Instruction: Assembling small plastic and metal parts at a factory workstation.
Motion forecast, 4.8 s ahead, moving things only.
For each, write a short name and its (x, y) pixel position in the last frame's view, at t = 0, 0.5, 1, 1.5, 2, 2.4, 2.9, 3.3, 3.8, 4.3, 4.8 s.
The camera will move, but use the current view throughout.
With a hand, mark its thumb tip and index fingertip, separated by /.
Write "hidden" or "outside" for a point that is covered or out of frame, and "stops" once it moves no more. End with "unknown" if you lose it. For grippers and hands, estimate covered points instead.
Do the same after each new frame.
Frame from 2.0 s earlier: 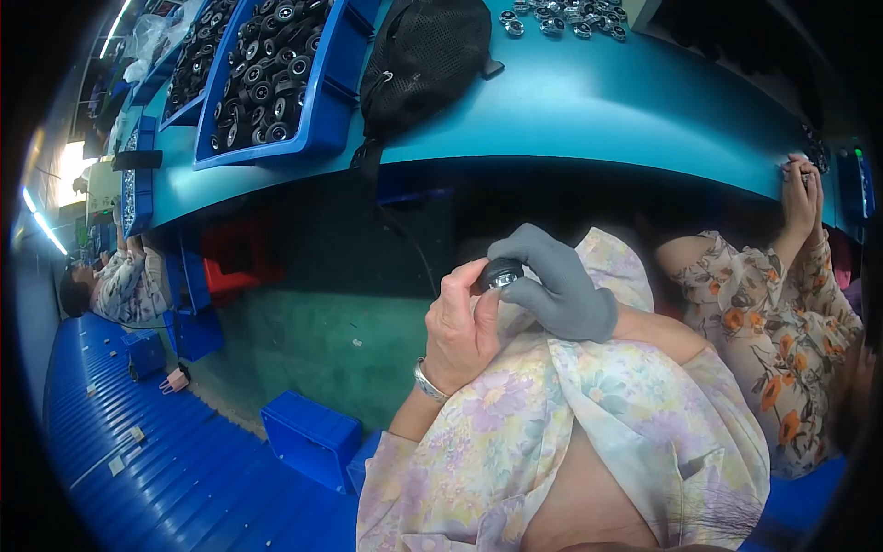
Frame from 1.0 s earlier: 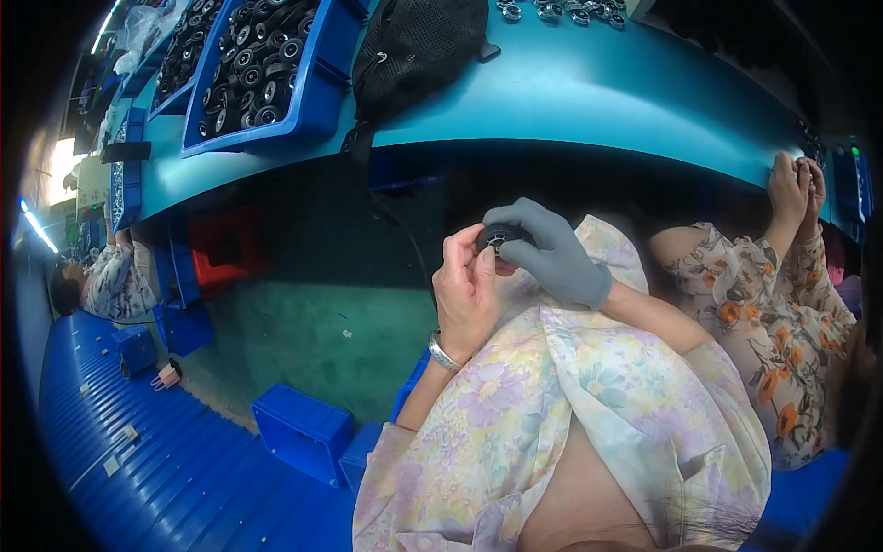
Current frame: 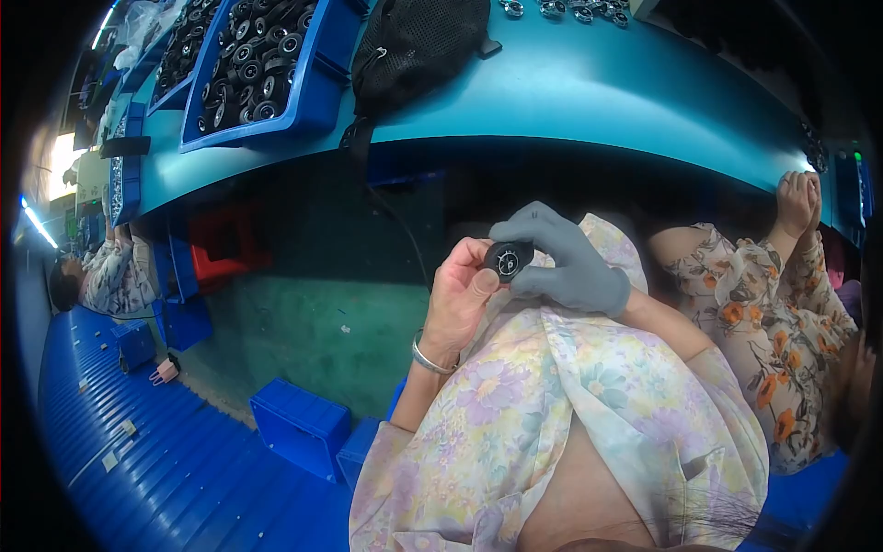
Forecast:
black toy wheel with chrome hub: (508, 261) (498, 263) (502, 268) (505, 268) (500, 264) (509, 271) (502, 260) (503, 278) (516, 276) (512, 264) (509, 258)
left hand: (491, 276)/(494, 261) (521, 284)/(472, 244) (518, 286)/(475, 238) (521, 288)/(498, 245) (524, 281)/(491, 246) (538, 294)/(503, 250) (520, 284)/(498, 237) (475, 294)/(524, 255) (487, 286)/(535, 260) (498, 268)/(511, 256) (496, 258)/(506, 248)
right hand: (515, 280)/(497, 238) (530, 267)/(511, 240) (522, 276)/(503, 262) (511, 275)/(504, 268) (520, 260)/(500, 261) (519, 266)/(489, 269) (522, 271)/(505, 245) (503, 305)/(494, 259) (509, 301)/(510, 258) (523, 285)/(515, 242) (526, 262)/(517, 255)

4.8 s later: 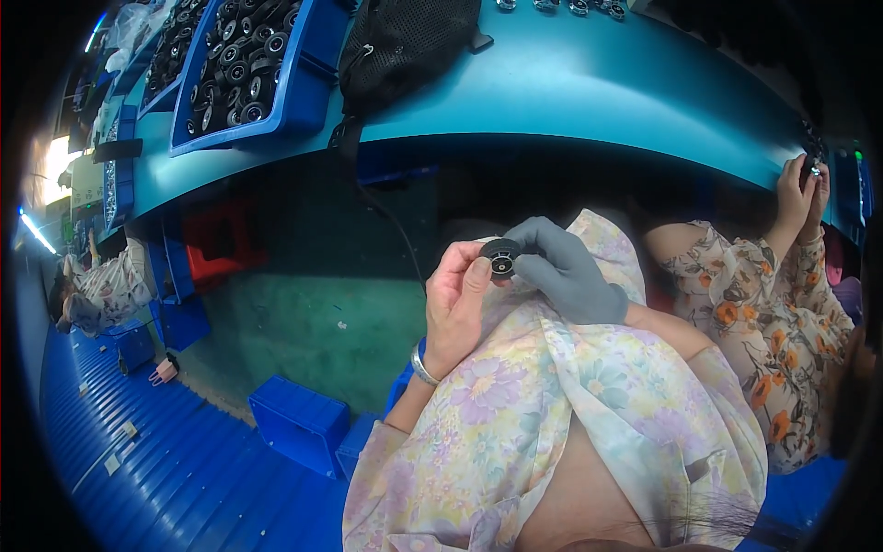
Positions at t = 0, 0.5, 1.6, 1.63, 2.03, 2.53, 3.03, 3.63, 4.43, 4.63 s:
black toy wheel with chrome hub: (501, 259) (498, 257) (504, 250) (505, 249) (508, 264) (514, 269) (521, 283) stops
left hand: (487, 260)/(498, 249) (488, 256)/(486, 246) (496, 257)/(489, 241) (496, 258)/(489, 242) (497, 266)/(492, 253) (507, 273)/(513, 264) (505, 284)/(519, 271) (488, 278)/(527, 251) (484, 268)/(523, 248) (490, 277)/(520, 243)
right hand: (518, 264)/(509, 256) (509, 249)/(505, 242) (513, 257)/(503, 227) (514, 256)/(503, 228) (515, 264)/(504, 243) (522, 301)/(500, 254) (521, 317)/(517, 274) (513, 315)/(506, 270) (520, 325)/(501, 266) (521, 325)/(499, 260)

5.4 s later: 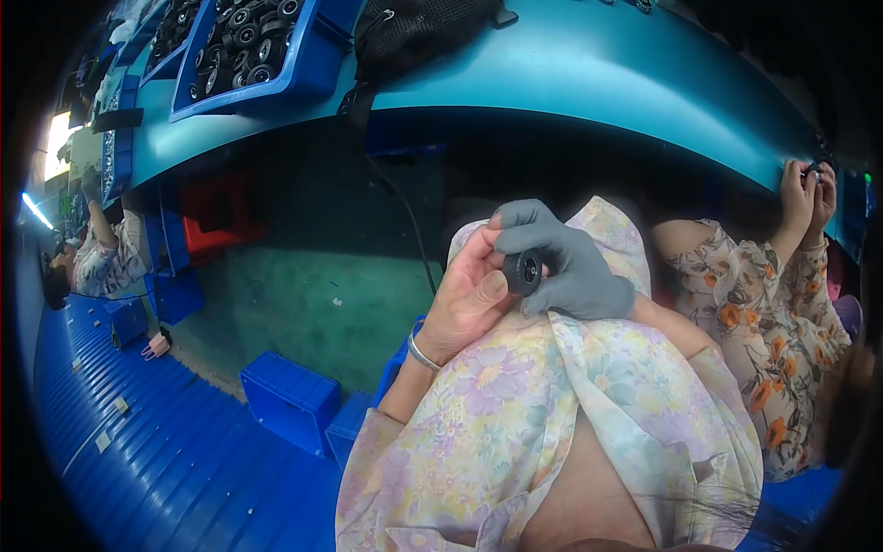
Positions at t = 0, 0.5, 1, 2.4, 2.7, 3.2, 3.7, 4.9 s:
black toy wheel with chrome hub: (523, 272) (513, 266) (507, 265) (512, 264) (517, 262) (510, 251) (521, 259) (533, 277)
left hand: (500, 276)/(513, 216) (529, 298)/(507, 241) (516, 281)/(501, 240) (539, 289)/(502, 243) (540, 289)/(511, 233) (521, 276)/(508, 224) (492, 261)/(540, 241) (493, 248)/(547, 257)
right hand: (527, 309)/(498, 250) (519, 296)/(504, 228) (533, 290)/(509, 244) (541, 244)/(503, 244) (542, 244)/(509, 249) (543, 248)/(523, 243) (517, 289)/(512, 232) (527, 309)/(522, 260)

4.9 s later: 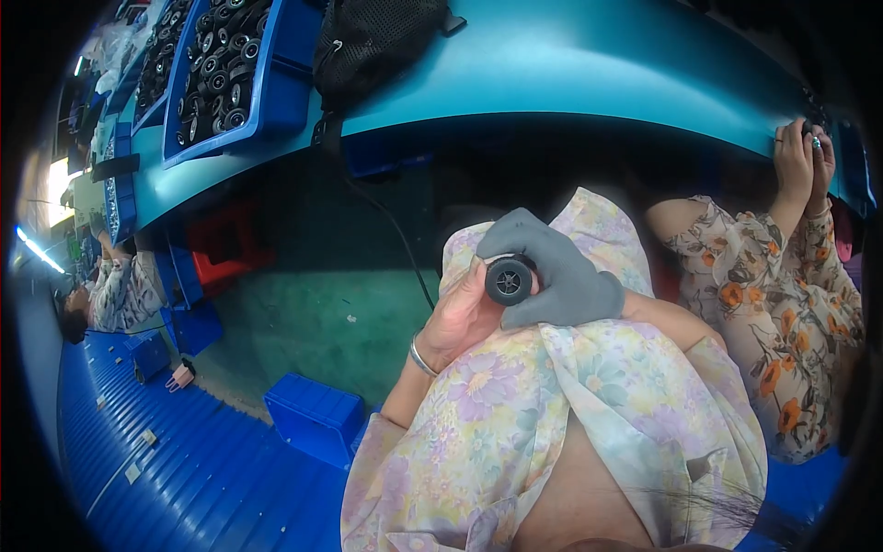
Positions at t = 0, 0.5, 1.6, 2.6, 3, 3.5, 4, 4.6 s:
black toy wheel with chrome hub: (508, 280) (509, 267) (501, 263) (483, 261) (470, 253) (462, 257) (471, 255) (496, 256)
left hand: (466, 256)/(522, 258) (488, 264)/(497, 277) (479, 259)/(512, 251) (486, 269)/(510, 251) (449, 249)/(466, 240) (439, 257)/(455, 262) (445, 247)/(463, 259) (467, 250)/(483, 259)
right hand: (505, 312)/(491, 265) (501, 297)/(492, 253) (496, 296)/(490, 241) (475, 288)/(468, 238) (479, 280)/(461, 233) (474, 257)/(459, 234) (476, 247)/(475, 253) (506, 237)/(502, 255)

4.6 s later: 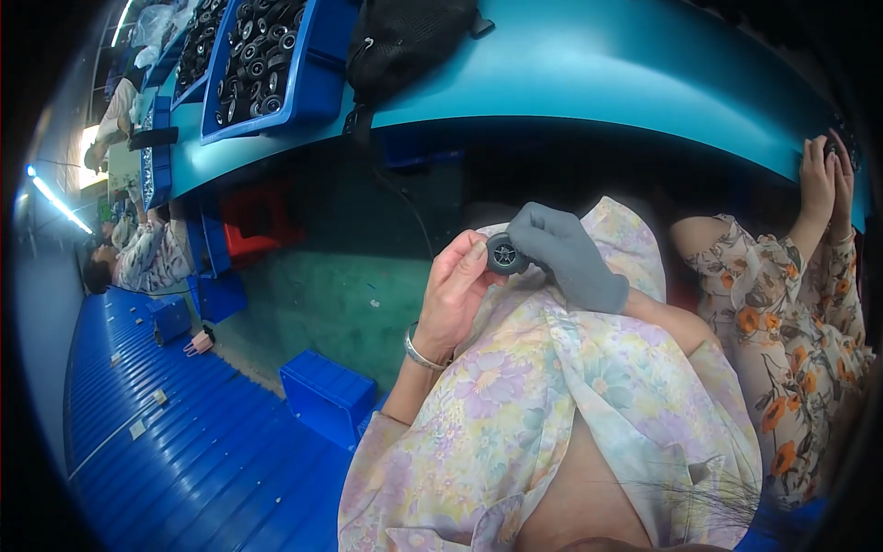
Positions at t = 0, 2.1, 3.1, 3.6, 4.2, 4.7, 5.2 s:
black rubber toy tire: hidden hidden hidden (731, 27) (760, 173) (770, 202) (770, 205)
left hand: (478, 245)/(494, 256) (285, 471)/outside (540, 254)/(523, 252) (480, 288)/(481, 283) (738, 161)/(737, 153) (760, 183)/(758, 189) (760, 191)/(756, 186)
right hand: (517, 236)/(513, 253) (560, 191)/(553, 202) (710, 37)/(713, 35) (724, 33)/(731, 26) (741, 182)/(781, 164) (754, 205)/(787, 189) (754, 209)/(786, 190)

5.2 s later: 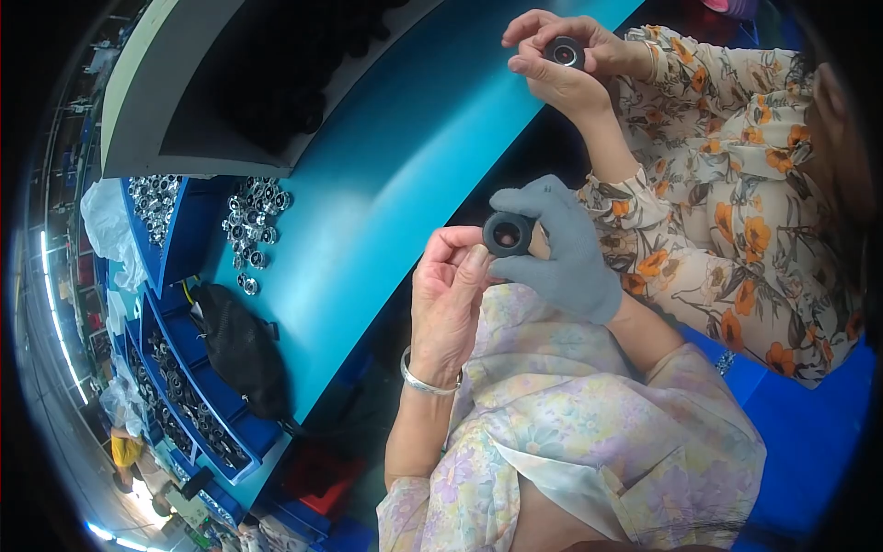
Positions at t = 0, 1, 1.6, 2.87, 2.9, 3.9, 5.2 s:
black rubber toy tire: (508, 235) (498, 241) (499, 240) (495, 264) (494, 265) (454, 297) (448, 336)
left hand: (482, 249)/(483, 238) (453, 259)/(457, 251) (453, 267)/(455, 259) (515, 292)/(474, 249) (514, 293)/(474, 249) (488, 326)/(448, 268) (427, 374)/(473, 309)
right hand: (501, 257)/(501, 205) (524, 246)/(484, 228) (535, 228)/(468, 233) (531, 262)/(470, 266) (532, 262)/(470, 267) (464, 329)/(455, 271) (454, 375)/(432, 320)

